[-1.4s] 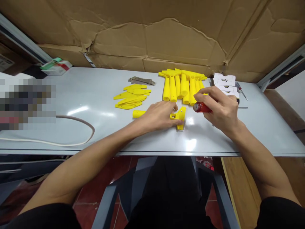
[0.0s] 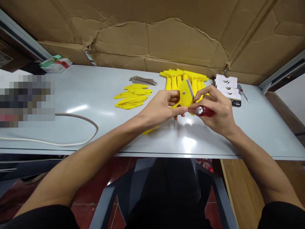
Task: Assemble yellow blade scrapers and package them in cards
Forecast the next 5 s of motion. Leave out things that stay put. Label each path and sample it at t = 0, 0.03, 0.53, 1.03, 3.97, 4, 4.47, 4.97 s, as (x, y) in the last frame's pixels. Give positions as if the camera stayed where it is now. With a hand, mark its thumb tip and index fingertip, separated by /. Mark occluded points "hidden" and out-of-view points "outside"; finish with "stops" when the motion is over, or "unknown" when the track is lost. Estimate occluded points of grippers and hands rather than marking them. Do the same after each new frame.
yellow scraper with blade: (181, 102) (181, 101) (182, 101) (177, 96) (100, 50) (101, 49) (109, 58) (113, 57)
long red-handled screwdriver: (203, 111) (203, 112) (203, 110) (248, 74) (230, 106) stops
stack of black-and-white packaging cards: (228, 88) (228, 88) (228, 88) (228, 88) hidden hidden (238, 95) (248, 95)
left hand: (193, 112)/(190, 106) (193, 112)/(190, 107) (193, 113)/(185, 110) (186, 107)/(183, 102) (118, 56)/(106, 44) (119, 56)/(107, 45) (122, 66)/(109, 50) (125, 65)/(115, 52)
right hand: (196, 108)/(192, 109) (195, 109)/(192, 109) (191, 111)/(192, 109) (247, 79)/(244, 71) unknown

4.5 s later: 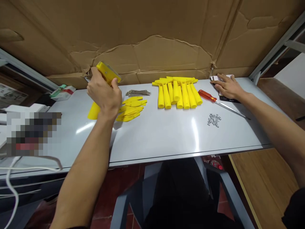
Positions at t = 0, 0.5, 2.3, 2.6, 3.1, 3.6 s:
yellow scraper with blade: (103, 80) (106, 79) (154, 113) (159, 111) (162, 114) (157, 120)
long red-handled screwdriver: (219, 102) (219, 102) (232, 60) (220, 74) (217, 78) (217, 82)
stack of black-and-white packaging cards: (227, 90) (237, 88) (220, 87) stops
left hand: (115, 84)/(102, 74) (118, 83)/(107, 74) (170, 115)/(168, 105) (171, 119)/(171, 105) (175, 122)/(173, 110) (173, 125)/(177, 127)
right hand: (215, 85)/(212, 82) (227, 84)/(222, 79) (245, 39)/(265, 9) (235, 61)/(245, 53) (234, 62)/(245, 52) (235, 55)/(244, 52)

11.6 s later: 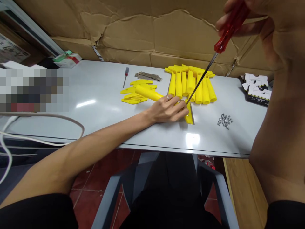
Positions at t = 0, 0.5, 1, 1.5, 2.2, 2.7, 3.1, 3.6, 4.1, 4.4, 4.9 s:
yellow scraper with blade: (162, 100) (163, 99) (134, 67) (139, 62) (156, 64) (158, 64) (148, 49) (146, 49) (149, 52) (138, 45) (148, 52)
long red-handled screwdriver: hidden hidden (203, 82) (179, 112) (178, 117) stops
black-and-white packaging card: hidden hidden hidden hidden (258, 83) (257, 66) (214, 78) (192, 82) (188, 89) (190, 95) (176, 97)
left hand: (186, 105)/(181, 109) (186, 106)/(182, 109) (149, 61)/(153, 55) (148, 57)/(148, 50) (159, 70)/(168, 52) (160, 74)/(173, 55) (157, 59)/(144, 7) (182, 89)/(177, 57) (165, 57)/(150, 27) (149, 39)/(110, 15) unknown

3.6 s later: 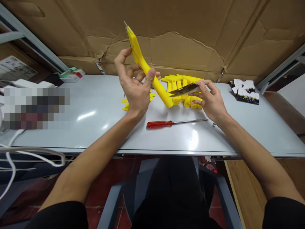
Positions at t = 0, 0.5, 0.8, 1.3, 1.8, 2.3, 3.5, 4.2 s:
yellow scraper with blade: (145, 67) (149, 69) (141, 64) (148, 69) (152, 72) (157, 73) (193, 92) (195, 88)
black-and-white packaging card: (185, 90) (182, 96) (184, 101) (172, 103) (176, 101) (186, 95) (188, 100) (185, 85)
left hand: (176, 97)/(171, 71) (161, 73)/(148, 51) (148, 60)/(116, 44) unknown
right hand: (201, 84)/(197, 86) (185, 106)/(181, 93) (188, 110)/(180, 91) (179, 117)/(177, 90) (176, 104)/(179, 98) (190, 94)/(188, 92) (189, 101)/(199, 71) (197, 96)/(189, 84)

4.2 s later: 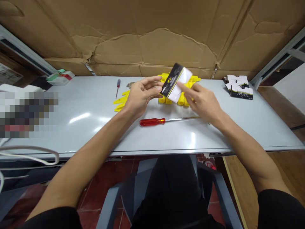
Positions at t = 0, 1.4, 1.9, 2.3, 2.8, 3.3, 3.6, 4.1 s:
yellow scraper with blade: (187, 86) (218, 91) (218, 87) (216, 85) (216, 85) (216, 91) stops
black-and-white packaging card: (176, 83) (214, 81) (211, 81) (210, 81) (208, 81) (213, 81) stops
yellow scraper body without blade: hidden (168, 89) (168, 89) (168, 89) (166, 90) (183, 74) (166, 76) (144, 71)
right hand: (189, 94)/(181, 81) (217, 78)/(219, 75) (216, 77)/(213, 75) (214, 78)/(209, 76) (212, 77)/(208, 78) (198, 79)/(191, 73) (179, 98)/(179, 100) (167, 122)/(155, 119)

